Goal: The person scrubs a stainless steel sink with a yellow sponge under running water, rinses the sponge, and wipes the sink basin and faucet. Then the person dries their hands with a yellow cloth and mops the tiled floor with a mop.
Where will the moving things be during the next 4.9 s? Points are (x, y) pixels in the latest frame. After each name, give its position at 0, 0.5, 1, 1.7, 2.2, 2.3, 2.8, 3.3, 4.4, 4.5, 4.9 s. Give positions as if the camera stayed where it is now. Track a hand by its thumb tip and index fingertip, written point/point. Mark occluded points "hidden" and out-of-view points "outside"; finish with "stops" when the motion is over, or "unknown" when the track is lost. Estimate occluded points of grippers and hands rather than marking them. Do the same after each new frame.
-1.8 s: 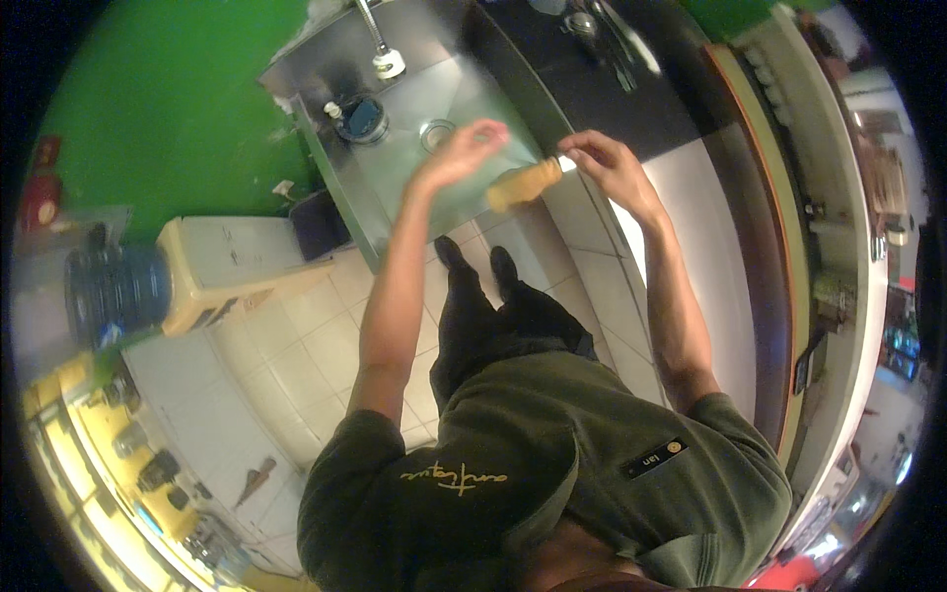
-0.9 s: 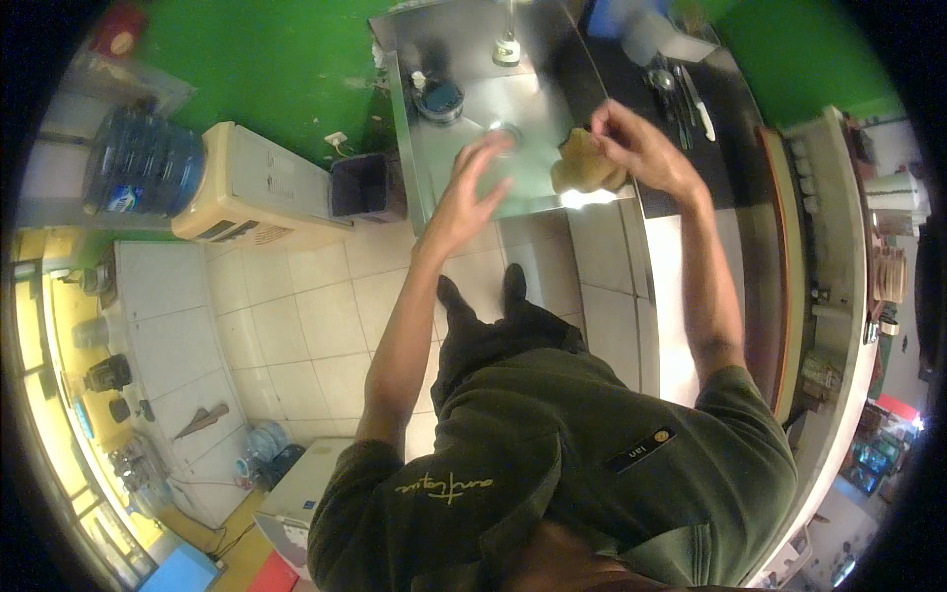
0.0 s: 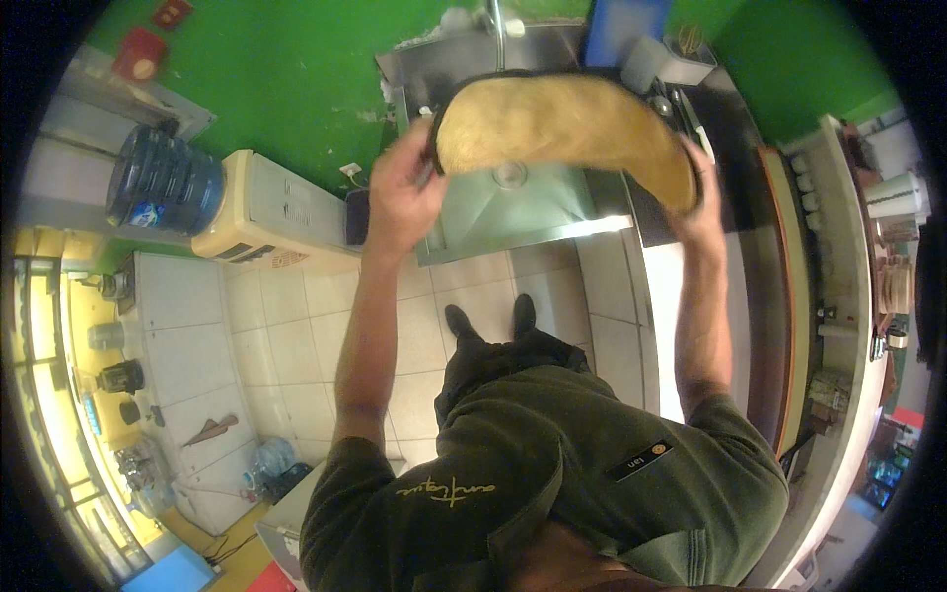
yellow cloth with dark trim: (562, 124) (572, 56) (538, 162) (534, 236) (582, 230) (576, 229) (502, 250) (499, 257) stops
left hand: (446, 157)/(456, 131) (410, 16)/(433, 0) (439, 155)/(447, 144) (541, 219)/(542, 198) (607, 238)/(603, 215) (596, 242)/(592, 216) (421, 261)/(411, 249) (377, 468)/(382, 470) (313, 478)/(316, 473) (311, 474)/(314, 466) (273, 472)/(277, 466)
right hand: (646, 162)/(633, 146) (722, 43)/(705, 22) (639, 172)/(616, 160) (588, 334)/(589, 328) (597, 314)/(596, 304) (596, 317)/(593, 307) (541, 246)/(536, 237) (537, 278)/(542, 281) (168, 423)/(171, 421) (153, 436)/(156, 435) (119, 431)/(115, 431)

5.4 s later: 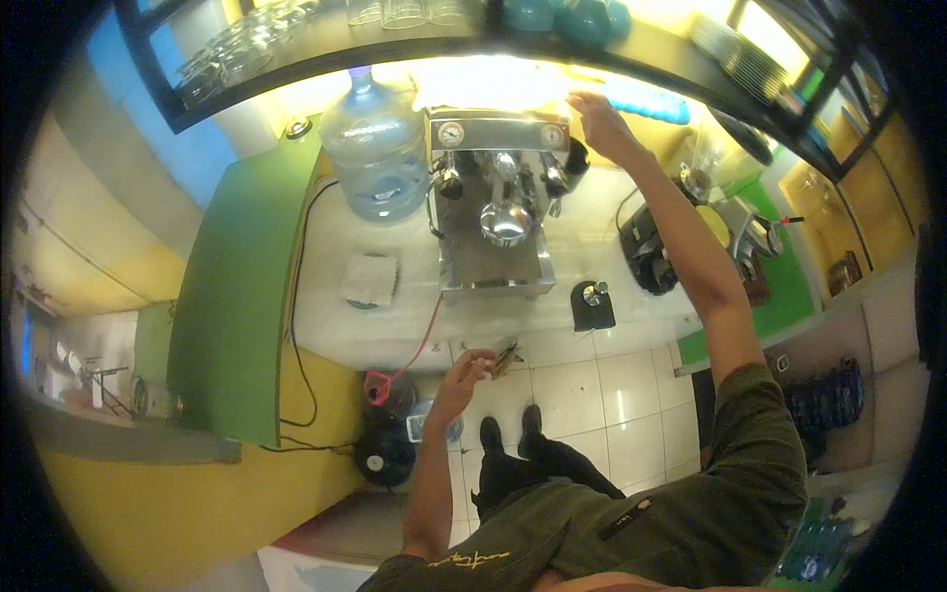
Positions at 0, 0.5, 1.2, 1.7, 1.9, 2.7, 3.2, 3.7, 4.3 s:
plain yellow towel: (503, 89) (624, 291) (677, 524) (659, 474) (688, 524) (675, 493) (629, 454) (603, 492) (621, 481)
left hand: (483, 361)/(491, 354) (603, 321)/(600, 301) (684, 473)/(696, 471) (658, 470)/(678, 475) (683, 506)/(696, 505) (661, 556)/(687, 504) (725, 574)/(745, 576) (734, 510)/(747, 522) (630, 454)/(645, 457)
right hand: (585, 120)/(568, 98) (656, 352)/(642, 332) (781, 464)/(777, 455) (691, 569)/(683, 537) (715, 527)/(715, 510) (690, 489)/(686, 469) (669, 488)/(663, 465) (648, 504)/(638, 481) (662, 475)/(670, 453)

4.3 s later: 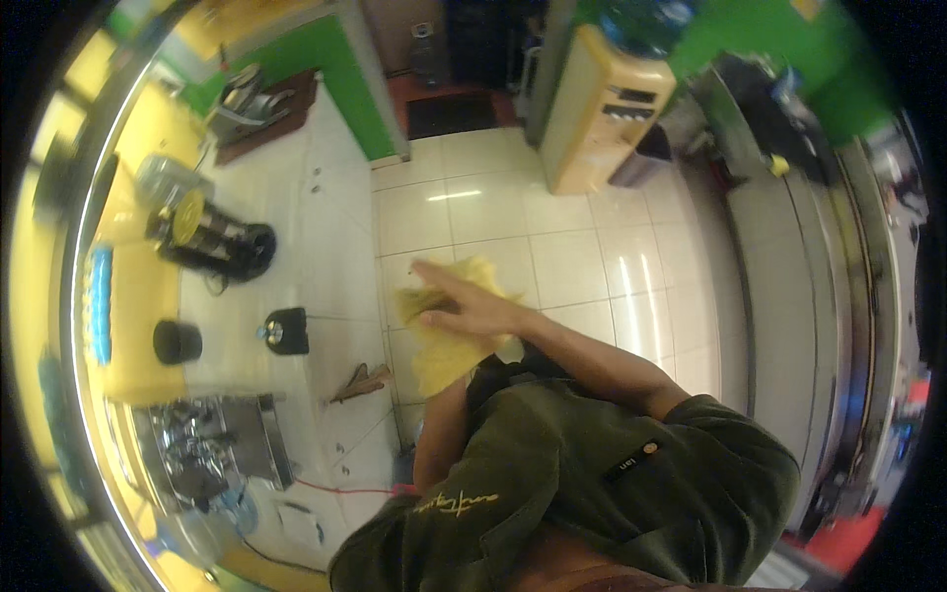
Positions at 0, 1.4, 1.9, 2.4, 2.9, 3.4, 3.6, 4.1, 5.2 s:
plain yellow towel: (456, 326) (442, 342) (473, 332) (447, 317) (426, 308) (468, 289) (502, 312) (442, 299) (446, 370)
left hand: (421, 318)/(432, 288) (448, 277)/(471, 267) (473, 354)/(495, 355) (430, 332)/(451, 321) (423, 301)/(439, 286) (426, 306)/(444, 291) (457, 303)/(476, 290) (391, 303)/(409, 285) (410, 372)/(423, 349)
right hand: (430, 310)/(416, 278) (434, 226)/(397, 221) (380, 258)/(381, 251) (404, 322)/(394, 301) (420, 341)/(413, 318) (417, 371)/(402, 327) (431, 377)/(422, 354) (496, 236)/(492, 228) (481, 336)/(472, 342)

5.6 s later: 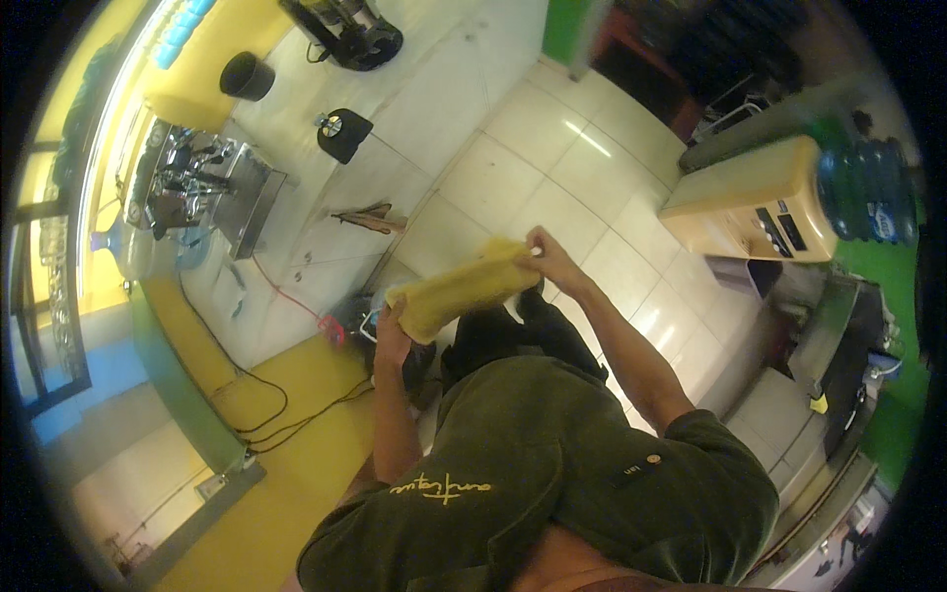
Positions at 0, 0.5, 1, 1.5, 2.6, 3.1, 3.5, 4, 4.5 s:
plain yellow towel: (463, 290) (444, 197) (287, 120) (277, 106) (146, 169) (147, 135) (131, 153) hidden hidden
left hand: (397, 295)/(410, 288) (351, 218)/(353, 214) (208, 150)/(204, 138) (201, 145)/(200, 130) (116, 200)/(112, 202) (151, 133)/(153, 136) (126, 141)/(130, 147) outside/(525, 4) unknown
right hand: (518, 257)/(526, 244) (527, 156)/(527, 108) outside outside (183, 97)/(184, 90) (545, 229)/(550, 229) (607, 278)/(605, 281) (662, 143)/(661, 146) (682, 119)/(683, 125)

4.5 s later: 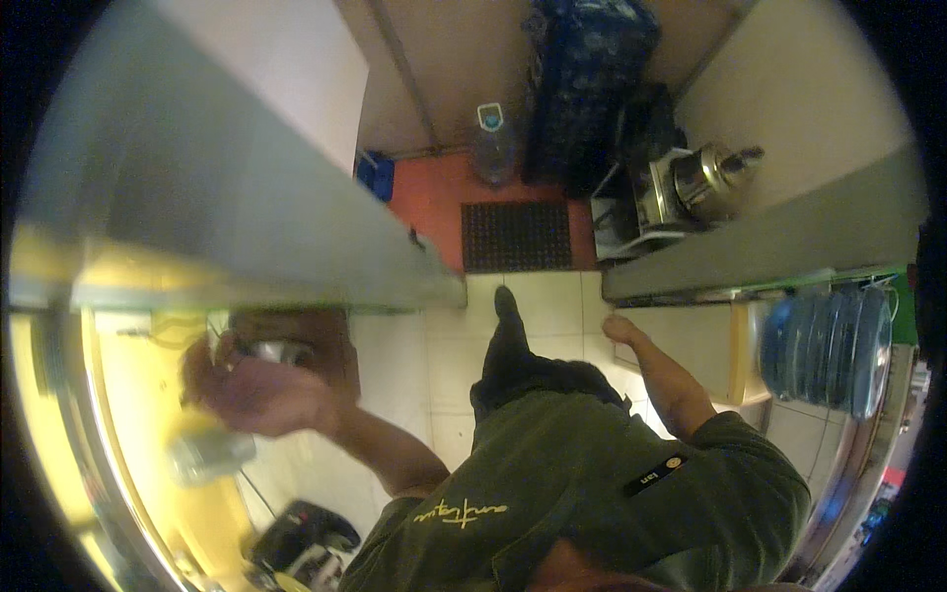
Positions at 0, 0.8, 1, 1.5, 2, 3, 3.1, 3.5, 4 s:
string mop with blue-tipped handle: hidden (275, 110) (275, 110) (272, 113) (248, 85) (507, 203) (545, 261) (570, 433) (577, 438)
left hand: (207, 403)/(191, 355) (128, 288)/(122, 301) (132, 333)/(132, 359) (191, 453)/(205, 491) (264, 522)/(256, 544) (497, 212)/(476, 221) (527, 282)/(510, 288) (604, 444)/(595, 449) (598, 359)/(599, 358)
right hand: (597, 331)/(600, 329) (407, 166)/(411, 169) (300, 148)/(298, 144) (234, 118)/(246, 116) (219, 67)/(233, 72) (533, 13)/(551, 48) (617, 53)/(652, 102) (562, 420)/(567, 425) (499, 412)/(502, 423)

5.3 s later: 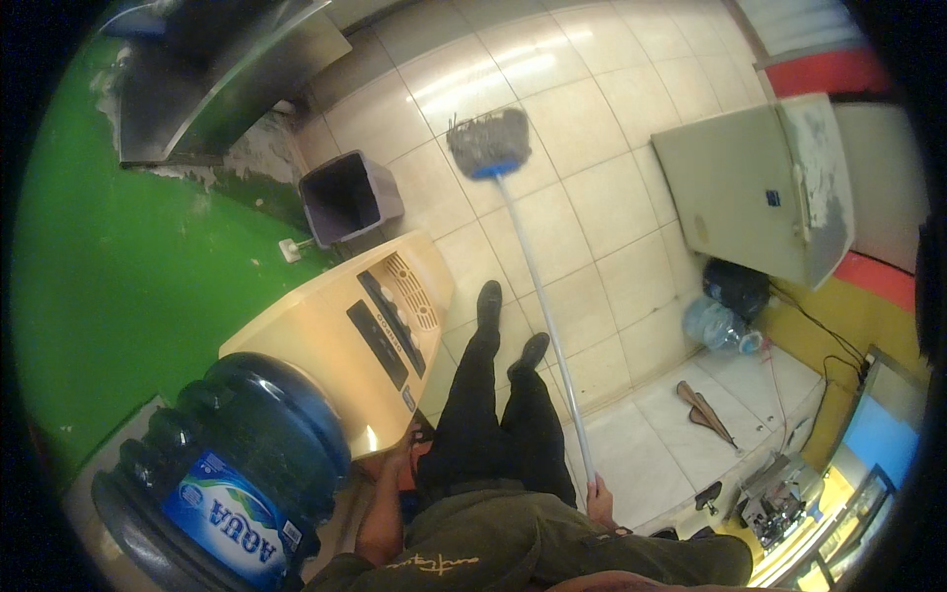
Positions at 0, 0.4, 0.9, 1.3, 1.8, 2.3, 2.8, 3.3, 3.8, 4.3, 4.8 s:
string mop with blue-tipped handle: (542, 296) (500, 175) (519, 251) (548, 323) (434, 167) (554, 349) (452, 198) (513, 271) (533, 278) (506, 186) (561, 349)
left hand: (413, 424)/(414, 424) (417, 408)/(423, 406) (430, 425)/(435, 423) (447, 439)/(452, 438) (434, 427)/(439, 425) (449, 436)/(453, 435) (433, 430)/(440, 427) (434, 432)/(438, 430) (445, 428)/(451, 427) (409, 427)/(414, 426) (436, 427)/(440, 426)
right hand: (590, 477)/(595, 465) (545, 309)/(548, 302) (584, 394)/(588, 383) (621, 475)/(629, 475) (496, 266)/(500, 263) (629, 495)/(635, 500) (518, 303)/(526, 309) (592, 411)/(599, 415) (591, 430)/(594, 438) (560, 305)/(562, 317) (592, 519)/(594, 527)

